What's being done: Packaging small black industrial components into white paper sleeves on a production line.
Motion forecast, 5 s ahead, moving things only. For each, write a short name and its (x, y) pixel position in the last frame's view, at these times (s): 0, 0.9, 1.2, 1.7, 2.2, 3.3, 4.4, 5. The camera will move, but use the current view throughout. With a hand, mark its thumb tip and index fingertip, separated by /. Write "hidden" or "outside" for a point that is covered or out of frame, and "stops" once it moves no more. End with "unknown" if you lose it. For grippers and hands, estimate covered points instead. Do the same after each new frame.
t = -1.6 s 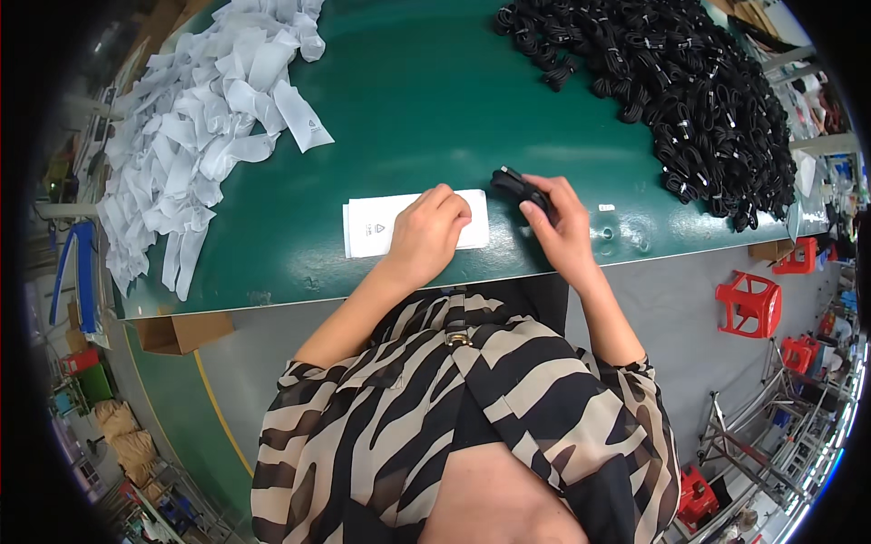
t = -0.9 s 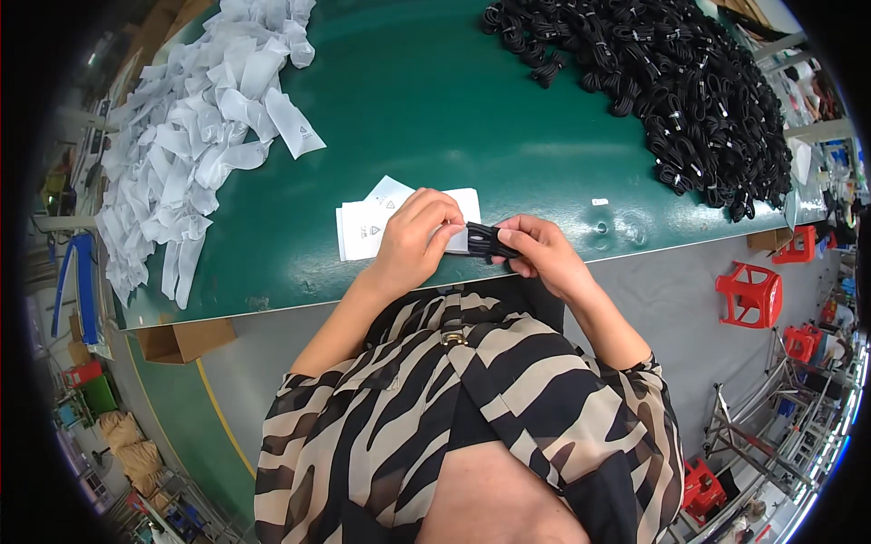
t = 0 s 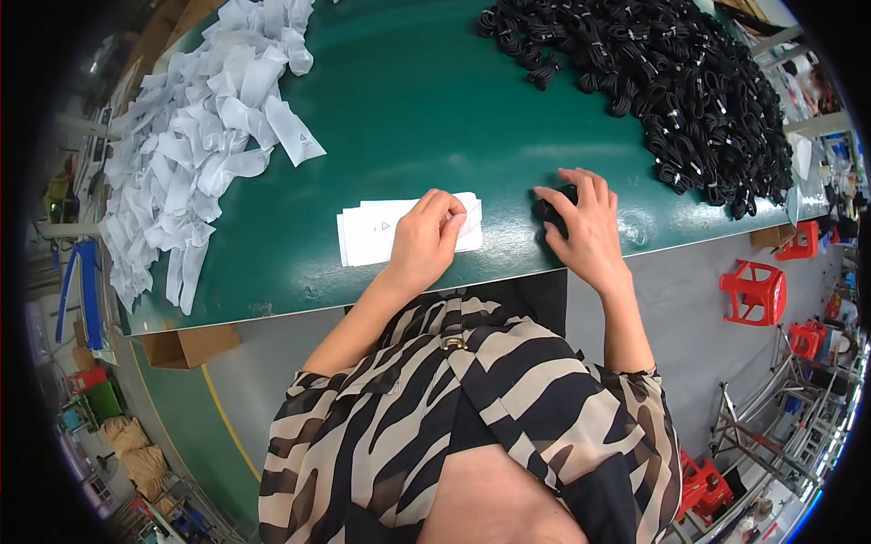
coiled black cable: (555, 207) (508, 247) (503, 251) (490, 248) (478, 212) (315, 75) hidden hidden
white sleeve: (403, 222) (417, 203) (426, 201) (440, 223) (450, 222) (325, 129) (293, 88) (293, 88)
coiled black cable: hidden hidden hidden hidden hidden (595, 158) (521, 203) (499, 247)
left hand: (460, 217)/(456, 216) (472, 231)/(473, 229) (473, 241)/(475, 237) (465, 227)/(462, 223) (447, 205)/(445, 203) (289, 73)/(312, 63) (460, 223)/(455, 220) (460, 237)/(460, 234)
right hand: (556, 219)/(553, 178) (507, 241)/(498, 240) (507, 238)/(503, 240) (499, 256)/(501, 241) (500, 239)/(516, 204) (605, 171)/(613, 152) (538, 211)/(533, 201) (502, 237)/(501, 234)

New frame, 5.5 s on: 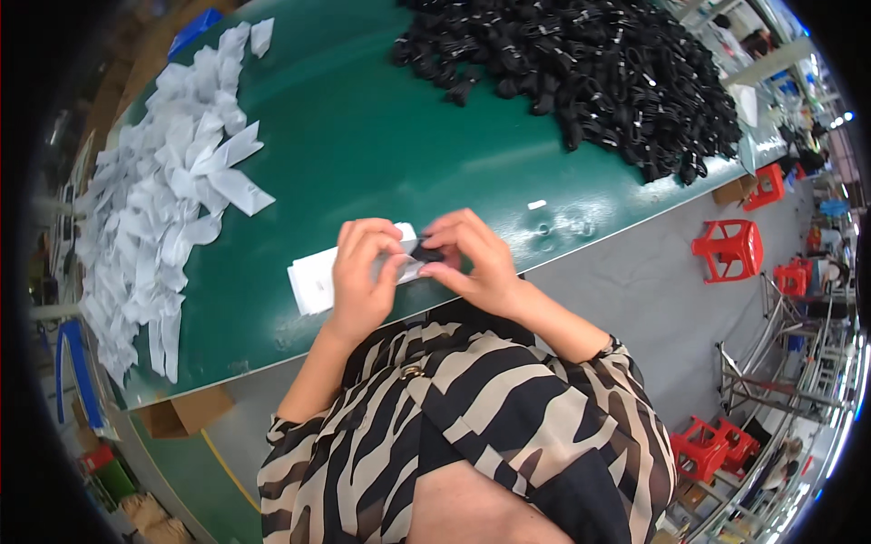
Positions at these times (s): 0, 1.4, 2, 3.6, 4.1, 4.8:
white sleeve: (397, 256) (249, 214) stops
coiled black cable: hidden (446, 258) (440, 279) hidden hidden hidden
white sleeve: hidden (353, 259) (403, 276) (253, 153) stops
bunch of coiled black cables: hidden hidden (597, 123) (563, 127) (532, 130) (529, 135)
left hand: (400, 256)/(394, 253) (401, 258)/(398, 255) (408, 268)/(403, 267) (397, 288)/(386, 229) (406, 262)/(398, 252) (410, 252)/(403, 250)
right hand: (423, 271)/(426, 236) (464, 244)/(456, 263) (456, 286)/(441, 265) (543, 129)/(558, 106) (532, 147)/(543, 122) (460, 243)/(460, 212)

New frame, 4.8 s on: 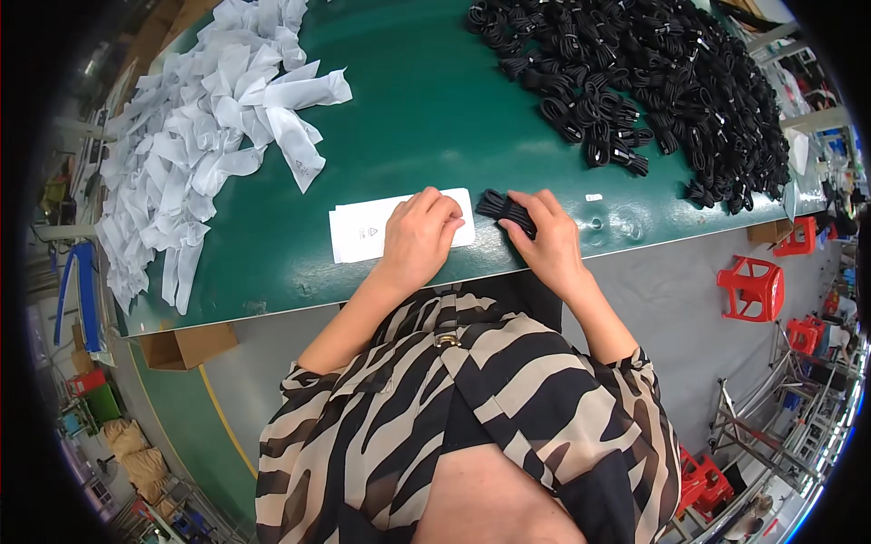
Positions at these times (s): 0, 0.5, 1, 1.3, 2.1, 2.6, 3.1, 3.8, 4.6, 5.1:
coiled black cable: (505, 212) (493, 221) (488, 233) hidden hidden hidden hidden hidden hidden hidden
white sleeve: (389, 224) (393, 223) (425, 219) (366, 153) (307, 99) (307, 99) (307, 99) hidden hidden hidden
coiled black cable: hidden hidden hidden hidden (508, 190) (493, 239) (485, 227) hidden hidden hidden
white sleeve: hidden hidden hidden (397, 222) (397, 222) (397, 211) (419, 230) (300, 112) stops
coiled black cable: hidden hidden hidden hidden (599, 144) (599, 144) (599, 144) (607, 150) (494, 229) (487, 236)
white sleeve: hidden hidden hidden hidden hidden hidden hidden (419, 218) (397, 220) (407, 221)
left hand: (458, 219)/(453, 215) (447, 214)/(443, 213) (460, 221)/(457, 221) (319, 123)/(339, 112) (448, 222)/(444, 220) (457, 232)/(454, 229) (455, 226)/(452, 222) (380, 165)/(377, 149) (454, 225)/(452, 224) (463, 228)/(459, 226)
right hand: (511, 220)/(516, 189) (497, 230)/(497, 202) (483, 246)/(485, 207) (551, 145)/(557, 123) (527, 195)/(525, 187) (503, 221)/(493, 232) (485, 232)/(485, 214) (593, 157)/(613, 150) (516, 216)/(507, 226) (494, 249)/(491, 224)

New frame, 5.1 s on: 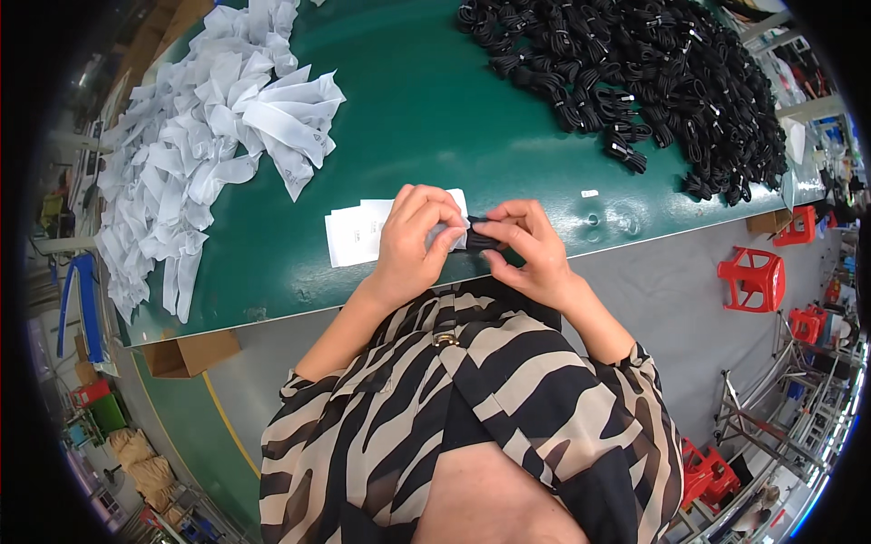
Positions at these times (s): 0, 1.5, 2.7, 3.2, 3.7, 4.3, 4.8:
white sleeve: (401, 223) (320, 150) (320, 150) (320, 150) (320, 150) hidden hidden
coiled black cable: hidden hidden (490, 231) (485, 227) (424, 145) hidden hidden
white sleeve: hidden (387, 222) (400, 212) (438, 225) (403, 161) (333, 109) hidden
bunch of filled white sleeves: hidden hidden (290, 126) (290, 126) (290, 126) (290, 126) (258, 103)
left hand: (457, 228)/(453, 226) (437, 228)/(435, 217) (451, 230)/(450, 227) (458, 227)/(454, 223) (399, 137)/(402, 139) (281, 107)/(291, 96) (324, 114)/(327, 91)
right hand: (490, 248)/(485, 223) (578, 178)/(587, 157) (486, 239)/(487, 215) (474, 240)/(486, 210) (526, 145)/(523, 128) (539, 94)/(538, 80) (562, 117)/(570, 101)

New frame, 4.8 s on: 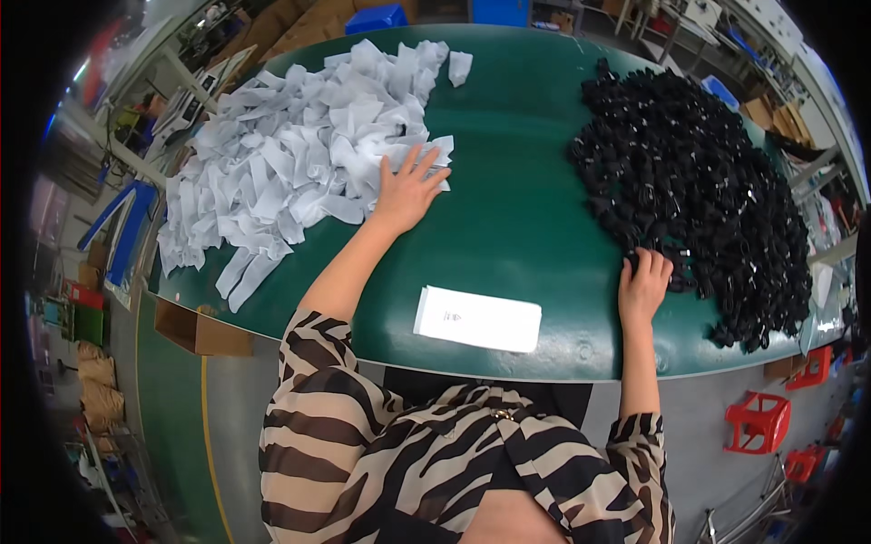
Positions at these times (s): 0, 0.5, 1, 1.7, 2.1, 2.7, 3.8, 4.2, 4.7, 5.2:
bunch of filled white sleeves: (395, 160) (354, 149) (369, 174) (369, 174) (369, 174) hidden hidden hidden hidden hidden
coiled black cable: (640, 258) (642, 259) (584, 295) (553, 342) (547, 340) hidden hidden hidden hidden hidden
white sleeve: (479, 320) (479, 320) (479, 320) (471, 316) (489, 315) (401, 193) (394, 187) stops
coiled black cable: hidden hidden (594, 238) (594, 238) (594, 238) (590, 236) (552, 352) hidden hidden hidden
white sleeve: hidden hidden hidden hidden hidden (487, 318) (485, 306) (499, 306) (441, 188) (441, 188)
coiled black cable: hidden hidden hidden hidden hidden hidden hidden hidden (618, 274) (559, 337)
white sleeve: hidden hidden hidden hidden hidden hidden hidden hidden (494, 316) (467, 315)
left hand: (438, 192)/(448, 173) (373, 179)/(387, 155) (524, 339)/(525, 325) (521, 322)/(517, 320) (525, 331)/(526, 329) (410, 201)/(409, 188) (528, 338)/(529, 336) (486, 280)/(488, 275) (506, 306)/(511, 291) (518, 326)/(516, 325)
right hand: (631, 261)/(641, 250) (635, 262)/(644, 249) (588, 302)/(592, 291) (558, 351)/(554, 334) (541, 348)/(553, 332) (589, 249)/(596, 228) (548, 351)/(549, 340) (564, 314)/(581, 289) (618, 286)/(628, 272) (568, 348)/(570, 328)

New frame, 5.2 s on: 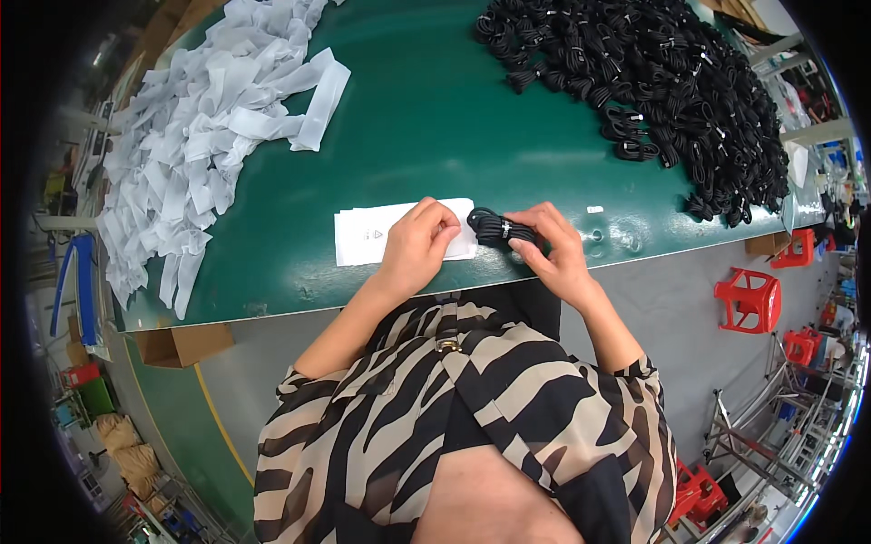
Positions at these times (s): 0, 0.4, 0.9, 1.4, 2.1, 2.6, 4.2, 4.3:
coiled black cable: (502, 230) (496, 259) (486, 235) (451, 211) hidden hidden hidden hidden
white sleeve: (392, 231) (406, 217) (404, 203) (438, 217) (263, 165) stops
coiled black cable: (636, 151) (636, 151) (636, 151) (636, 151) (545, 164) (520, 162) (471, 217) (463, 215)
white sleeve: hidden hidden hidden hidden (391, 232) (391, 232) (420, 237) (419, 237)
left hand: (452, 228)/(450, 228) (464, 242)/(461, 242) (458, 231)/(452, 227) (418, 197)/(424, 198) (453, 235)/(449, 217) (461, 233)/(455, 228) (446, 214)/(437, 217) (444, 211)/(435, 215)
right hand: (516, 240)/(511, 217) (492, 256)/(493, 246) (478, 253)/(493, 226) (507, 224)/(508, 199) (559, 178)/(568, 165) (533, 177)/(527, 152) (452, 252)/(473, 231) (449, 254)/(468, 232)

